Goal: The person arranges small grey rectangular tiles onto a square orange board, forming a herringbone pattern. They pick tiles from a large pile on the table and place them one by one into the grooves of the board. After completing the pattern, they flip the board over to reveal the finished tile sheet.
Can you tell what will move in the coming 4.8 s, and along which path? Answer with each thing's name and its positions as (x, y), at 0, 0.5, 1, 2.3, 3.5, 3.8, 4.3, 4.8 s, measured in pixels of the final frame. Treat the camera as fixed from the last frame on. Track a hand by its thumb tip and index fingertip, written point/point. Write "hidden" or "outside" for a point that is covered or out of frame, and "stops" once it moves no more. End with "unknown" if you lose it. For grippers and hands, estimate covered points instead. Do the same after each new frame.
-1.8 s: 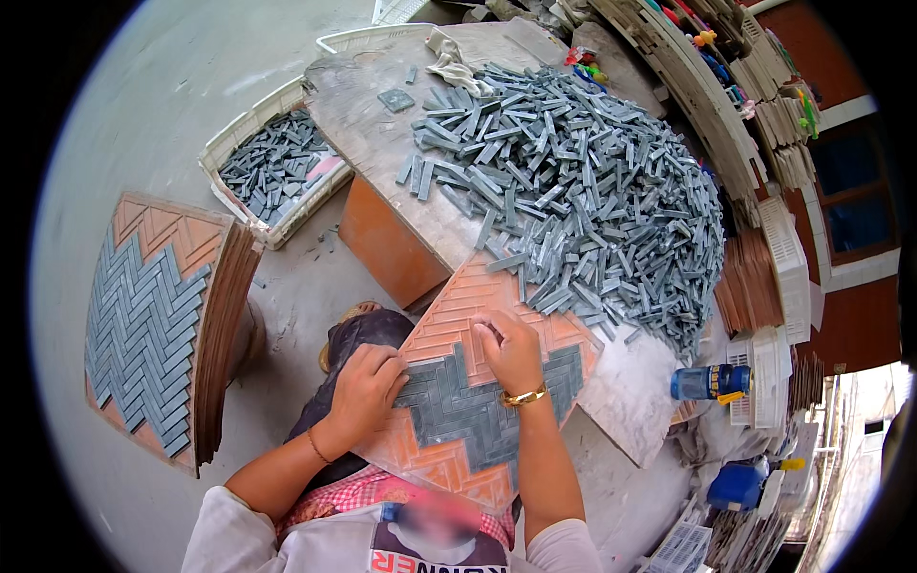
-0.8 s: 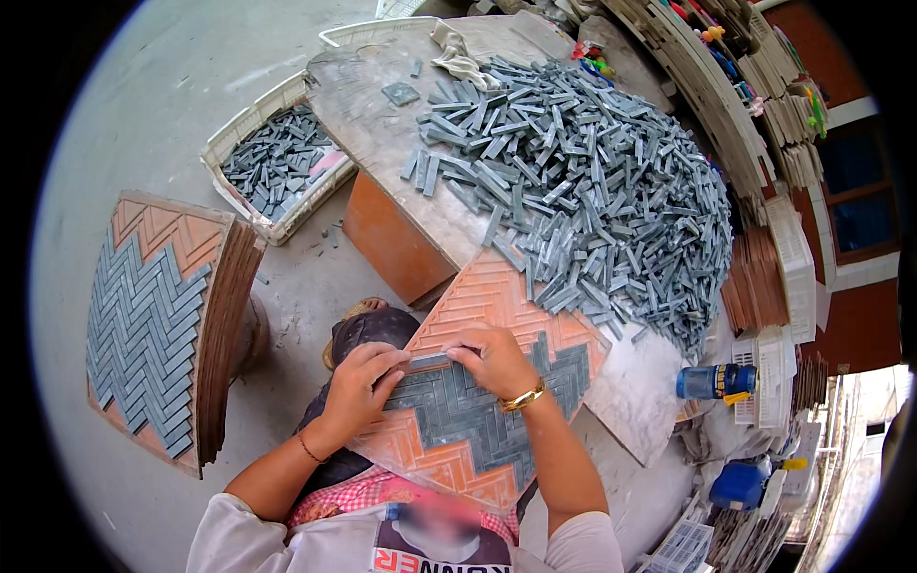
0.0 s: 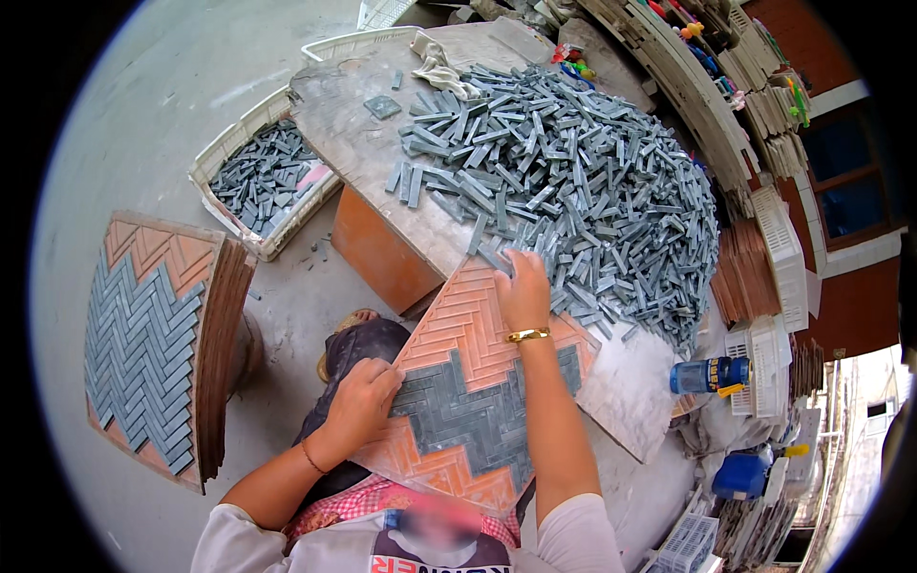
grey rectangular tile: (496, 259) (459, 313) (419, 362) (428, 357) hidden hidden hidden hidden
grey rectangular tile: hidden hidden hidden hidden (506, 293) (459, 354) (458, 353) hidden
left hand: (397, 386)/(399, 378) (395, 387)/(399, 378) (397, 377)/(401, 362) (401, 373)/(404, 365) (409, 352)/(415, 341) (430, 403)/(432, 354) (441, 409)/(441, 353) (453, 371)/(463, 328)
right hand: (498, 272)/(503, 260) (471, 317)/(463, 310) (435, 352)/(435, 346) (450, 350)/(441, 337) (506, 314)/(513, 309) (464, 373)/(476, 359) (458, 372)/(471, 354) (530, 291)/(550, 282)

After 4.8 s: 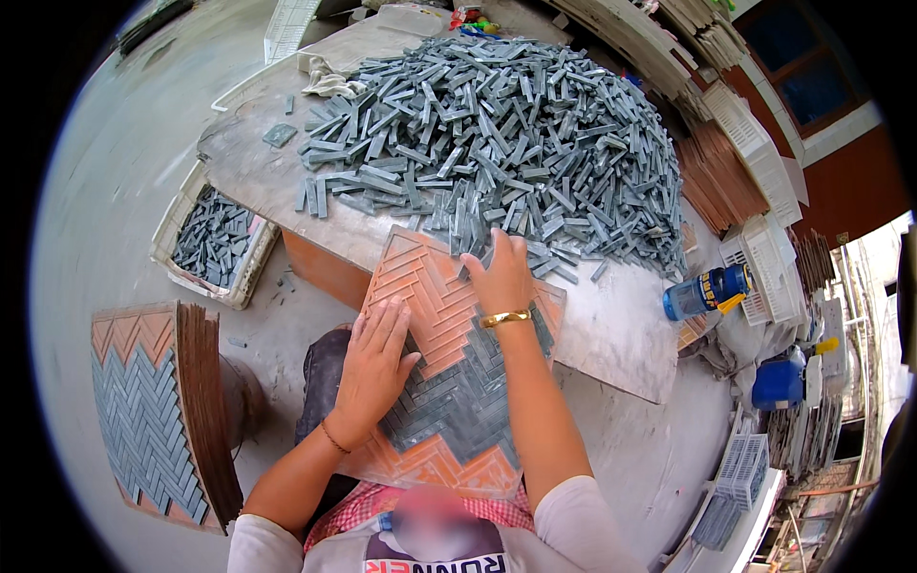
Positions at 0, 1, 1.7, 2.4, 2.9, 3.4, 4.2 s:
grey rectangular tile: (471, 265) (444, 348) (448, 343) (448, 342) hidden hidden hidden
left hand: (413, 361)/(408, 316) (413, 361)/(409, 317) (425, 385)/(427, 344) (430, 361)/(427, 354) (417, 377)/(426, 339) (427, 389)/(424, 344) (429, 388)/(427, 346)
right hand: (473, 258)/(490, 243) (461, 335)/(465, 334) (481, 277)/(495, 274) (472, 362)/(470, 352) (445, 354)/(443, 349) (448, 318)/(461, 312) (453, 320)/(449, 316)

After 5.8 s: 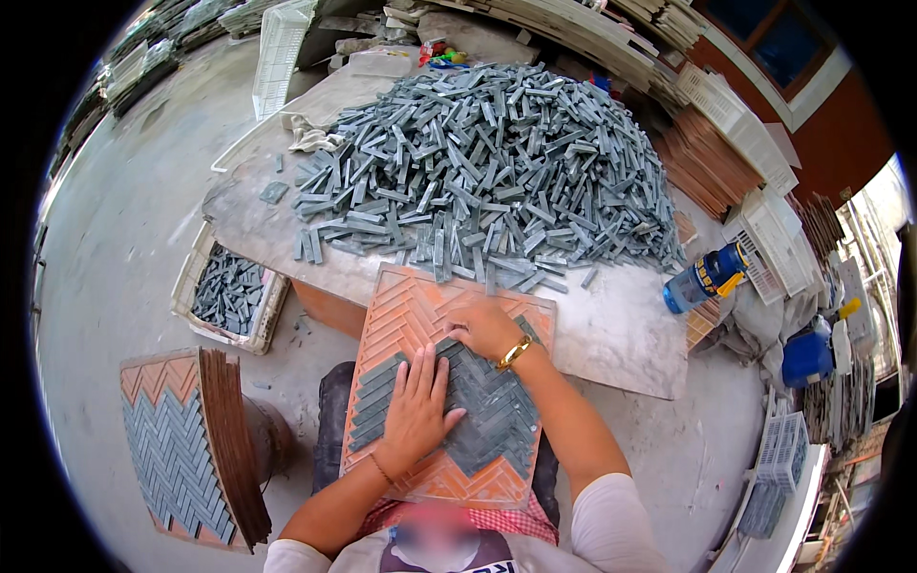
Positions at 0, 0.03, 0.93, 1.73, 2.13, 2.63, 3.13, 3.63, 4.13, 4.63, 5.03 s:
grey rectangular tile: hidden hidden (490, 279) (489, 288) (476, 327) hidden hidden hidden hidden hidden hidden
grey rectangular tile: hidden hidden hidden hidden hidden hidden (512, 289) (496, 284) (492, 293) (493, 299) (474, 316)
left hand: (463, 411)/(442, 360) (462, 411)/(443, 360) (443, 351)/(442, 338) (442, 351)/(438, 341) (443, 353)/(442, 332) (480, 381)/(464, 334) (485, 357)/(475, 311) (502, 380)/(488, 334) (514, 386)/(501, 341) (510, 382)/(499, 335) (495, 404)/(487, 354)
right hand: (454, 332)/(452, 328) (453, 334)/(452, 329) (473, 334)/(476, 325) (486, 306)/(500, 299) (480, 336)/(491, 332) (508, 281)/(517, 271) (515, 301)/(522, 295) (499, 295)/(504, 285) (504, 303)/(508, 293) (507, 309)/(509, 297) (489, 319)/(486, 305)

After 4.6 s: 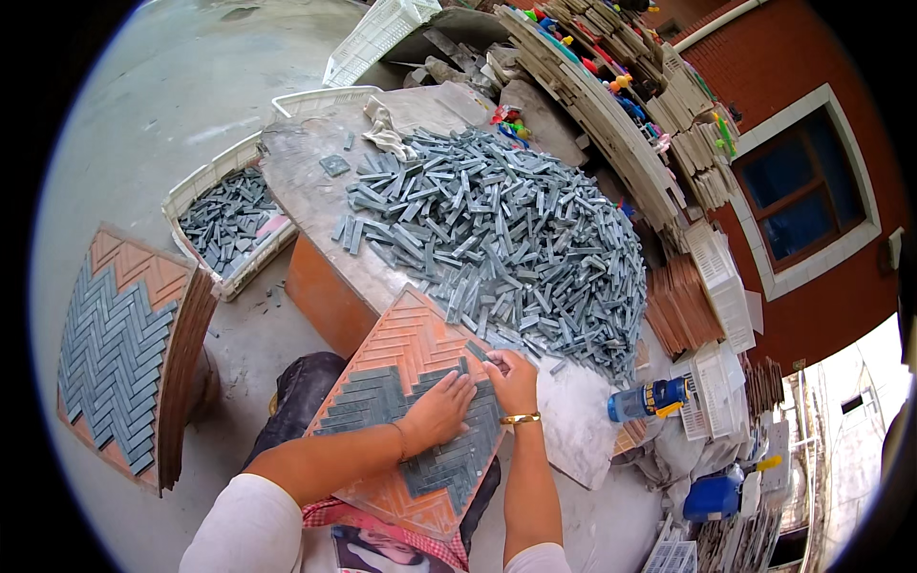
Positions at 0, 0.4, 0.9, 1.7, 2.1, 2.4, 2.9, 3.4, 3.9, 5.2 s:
grey rectangular tile: (477, 352) (454, 360) (446, 367) hidden hidden hidden hidden hidden hidden hidden
grey rectangular tile: hidden hidden hidden (442, 332) (412, 364) (406, 372) hidden hidden hidden hidden
left hand: (463, 427)/(469, 385) (447, 441)/(457, 396) (430, 419)/(432, 373) (439, 421)/(438, 376) (394, 424)/(389, 375) (392, 417)/(388, 371) (416, 404)/(410, 361) (411, 411)/(406, 370) stops
right hand: (487, 365)/(491, 356) (466, 367)/(468, 355) (451, 368)/(451, 358) (452, 342)/(449, 332) (422, 375)/(423, 367) (412, 382)/(419, 378) (449, 317)/(464, 316) (421, 362)/(438, 352) (420, 357)/(426, 348) (413, 350)/(415, 343)

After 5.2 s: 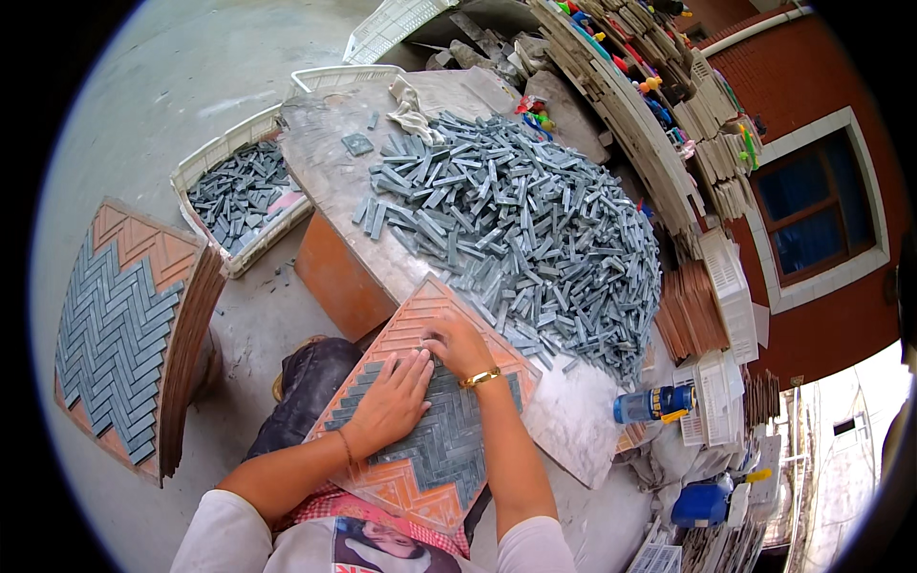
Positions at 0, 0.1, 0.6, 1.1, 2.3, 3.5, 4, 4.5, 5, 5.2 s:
grey rectangular tile: hidden hidden hidden hidden hidden hidden (451, 246) (445, 296) (425, 348) (410, 364)
left hand: (427, 405)/(428, 366) (426, 406)/(427, 369) (433, 415)/(435, 373) (430, 414)/(436, 375) (393, 350)/(392, 347) (408, 379)/(407, 329) (408, 380)/(403, 332) (400, 338)/(403, 331) (395, 336)/(402, 325) (396, 362)/(404, 345)
right hand: (430, 341)/(432, 334) (435, 338)/(438, 332) (492, 305)/(499, 306) (459, 316)/(464, 310) (452, 264)/(462, 254) (430, 304)/(432, 301) (434, 252)/(439, 242) (442, 311)/(450, 284) (432, 361)/(429, 343) (425, 370)/(418, 358)

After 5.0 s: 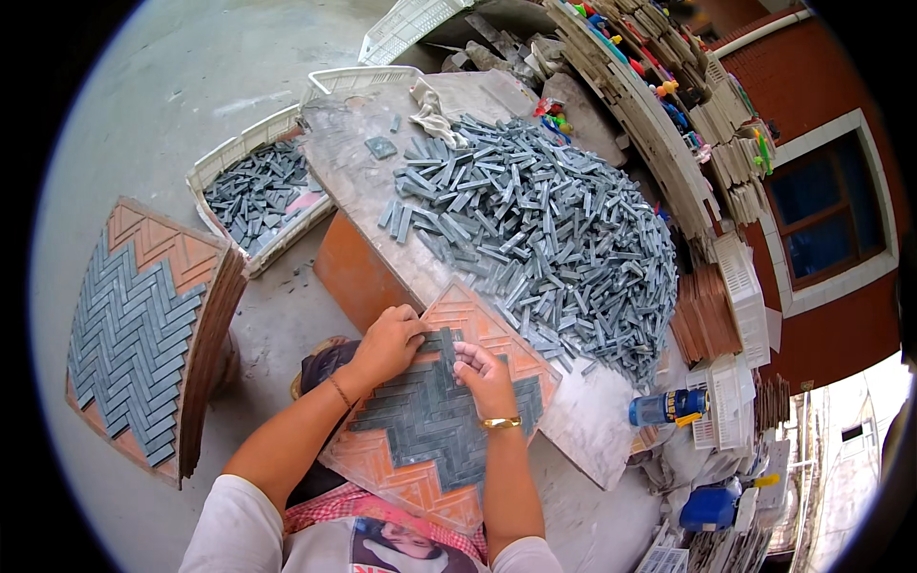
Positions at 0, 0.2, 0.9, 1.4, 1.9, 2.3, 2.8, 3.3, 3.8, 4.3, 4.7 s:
grey rectangular tile: (449, 351) (434, 367) (426, 390) (417, 400) (408, 386) hidden hidden hidden hidden hidden hidden
grey rectangular tile: hidden hidden hidden hidden hidden hidden (456, 262) (416, 363) (426, 353) hidden hidden
grey rectangular tile: hidden hidden hidden hidden hidden hidden hidden hidden hidden (479, 270) (461, 292)
left hand: (420, 339)/(427, 328) (422, 365)/(429, 348) (412, 396)/(414, 378) (400, 404)/(405, 389) (406, 404)/(413, 399) (282, 246)/(294, 249) (406, 404)/(415, 363) (398, 395)/(398, 349) (410, 373)/(414, 331) (418, 349)/(424, 332) (417, 350)/(426, 326)
right hand: (456, 364)/(453, 346) (449, 373)/(442, 361) (441, 391)/(441, 383) (450, 394)/(438, 387) (437, 406)/(430, 395) (450, 401)/(444, 395) (451, 266)/(458, 258) (433, 366)/(433, 355) (457, 348)/(457, 344) (477, 277)/(482, 265) (471, 305)/(472, 294)

